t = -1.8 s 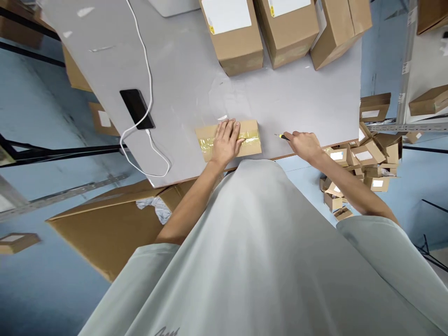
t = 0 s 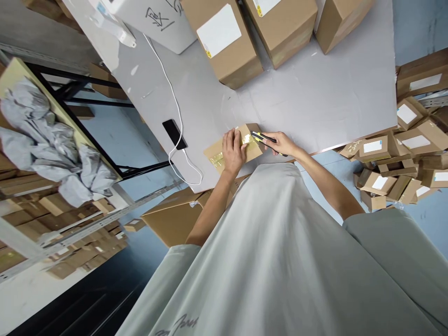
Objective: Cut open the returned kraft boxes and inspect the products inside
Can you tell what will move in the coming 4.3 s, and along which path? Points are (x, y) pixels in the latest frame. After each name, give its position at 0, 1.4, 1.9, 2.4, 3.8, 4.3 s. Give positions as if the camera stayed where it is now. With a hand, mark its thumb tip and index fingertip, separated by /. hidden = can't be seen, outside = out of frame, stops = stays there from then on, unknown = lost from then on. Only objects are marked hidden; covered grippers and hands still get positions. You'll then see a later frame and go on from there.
yellow and black utility knife: (265, 139) (271, 147) (256, 137) (265, 151) (258, 144) (259, 142)
left hand: (246, 143)/(240, 131) (210, 140)/(206, 144) (232, 149)/(216, 136) (247, 144)/(233, 125) (242, 144)/(236, 129) (244, 147)/(237, 130)
right hand: (260, 141)/(256, 138) (264, 138)/(265, 135) (250, 129)/(251, 127) (259, 144)/(257, 142) (254, 147)/(252, 143) (256, 144)/(253, 139)

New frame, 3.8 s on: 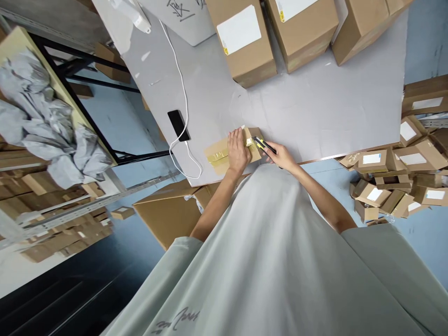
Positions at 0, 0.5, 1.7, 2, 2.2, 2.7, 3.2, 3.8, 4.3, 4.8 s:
yellow and black utility knife: (265, 146) (265, 144) (284, 154) (301, 133) (303, 142) stops
left hand: (248, 144)/(243, 128) (250, 147)/(244, 129) (240, 149)/(238, 135) (245, 140)/(238, 124) (246, 150)/(238, 132) (227, 149)/(223, 135) (216, 139)/(221, 137) (225, 130)/(228, 120) (232, 161)/(238, 161) (210, 162)/(215, 149)
right hand: (260, 148)/(258, 144) (262, 145)/(259, 140) (285, 157)/(281, 151) (304, 141)/(304, 129) (281, 140)/(279, 128) (252, 157)/(241, 147) (259, 162)/(261, 165) (263, 168)/(260, 164) (252, 147)/(253, 148) (275, 139)/(274, 133)

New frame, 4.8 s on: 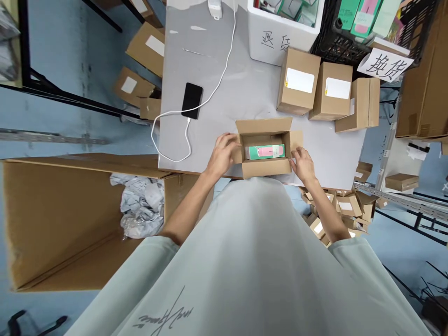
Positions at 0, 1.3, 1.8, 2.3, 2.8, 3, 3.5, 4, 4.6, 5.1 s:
small kraft cardboard box: (265, 149) (271, 146) (271, 146) (271, 146) (271, 146) (271, 146) (274, 149) (293, 146) (348, 159) (349, 160)
green product box: (265, 151) (271, 151) (269, 150) (243, 157) (206, 154) (186, 147) (212, 142) (238, 142) (282, 143) (290, 155)
left hand: (230, 154)/(241, 145) (270, 141)/(269, 137) (252, 160)/(241, 129) (238, 166)/(236, 142) (221, 152)/(217, 135) (200, 143)/(198, 132) (215, 146)/(212, 152) (228, 148)/(224, 156) (258, 148)/(247, 152) (256, 152)/(251, 148)
right hand: (292, 159)/(290, 154) (276, 158)/(275, 145) (285, 166)/(284, 146) (276, 169)/(274, 151) (255, 169)/(250, 148) (242, 159)/(238, 137) (297, 157)/(310, 155) (315, 159)/(311, 163) (361, 180)/(357, 182) (289, 150)/(290, 137)

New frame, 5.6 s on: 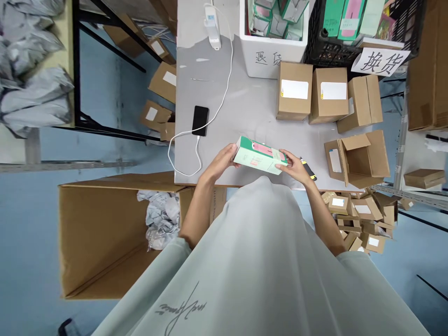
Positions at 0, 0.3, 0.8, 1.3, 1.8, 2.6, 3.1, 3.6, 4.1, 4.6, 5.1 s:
green product box: (260, 156) (256, 154) (249, 167) (257, 151) (257, 152) (269, 156) (275, 162) (270, 159) (270, 162) (272, 166) (269, 168)
left hand: (236, 143)/(240, 153) (232, 134)/(237, 138) (242, 136)/(245, 139) (253, 166)/(262, 157) (262, 175)/(258, 156) (265, 180)/(259, 163) (263, 181)/(264, 169) (267, 180)/(258, 163) (265, 183)/(261, 166) (259, 182)/(262, 168) (254, 185)/(257, 168)
right hand: (275, 166)/(276, 151) (273, 164)/(266, 167) (258, 183)/(255, 177) (261, 167)/(254, 169) (265, 158)/(276, 138) (277, 147)/(284, 131) (285, 148)/(284, 138) (279, 147)/(284, 140) (279, 151)/(281, 143) (280, 153)/(281, 145) (290, 146)/(280, 146)

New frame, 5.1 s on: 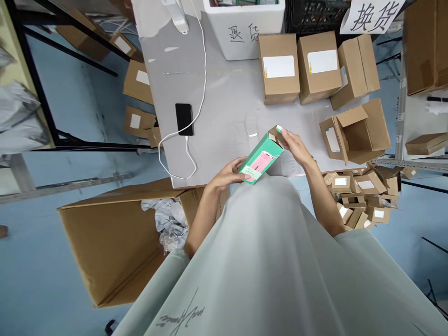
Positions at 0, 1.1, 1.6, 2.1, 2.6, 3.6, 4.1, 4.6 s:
green product box: (262, 157) (255, 161) (249, 166) (237, 159) (234, 154) stops
pink bottle: hidden hidden hidden (282, 140) (271, 149) (271, 156) (265, 154) (261, 156)
left hand: (250, 177)/(252, 159) (239, 171)/(243, 161) (235, 172)/(241, 166) (227, 168)/(228, 164) (248, 166)/(243, 146) (258, 173)/(267, 165) (257, 174)/(263, 166) (256, 176)/(261, 168)
right hand: (281, 130)/(271, 132) (276, 152)/(271, 143) (270, 162)/(266, 146) (300, 135)/(302, 128) (289, 137)/(287, 134) (290, 135)/(276, 126) (276, 128)/(266, 126) (268, 130)/(264, 132)

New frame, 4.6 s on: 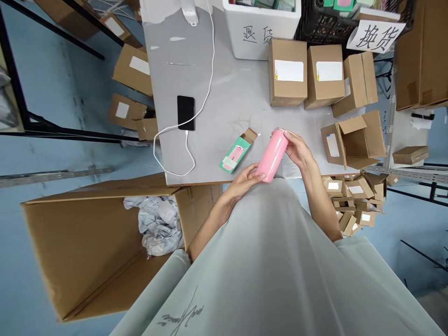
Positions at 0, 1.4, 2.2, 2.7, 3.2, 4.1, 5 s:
pink bottle: (272, 156) (265, 171) (282, 161) (288, 163) (288, 160) (281, 155) (286, 142)
left hand: (267, 175)/(268, 168) (265, 187)/(265, 178) (288, 180)/(278, 164) (286, 179)/(283, 166) (282, 175)/(281, 167) (286, 173)/(275, 158) (239, 171)/(228, 159)
right hand: (283, 130)/(275, 132) (274, 144)/(267, 148) (293, 143)/(284, 136) (300, 148)/(289, 135) (299, 149)/(289, 136) (295, 143)/(290, 136) (300, 135)/(302, 127)

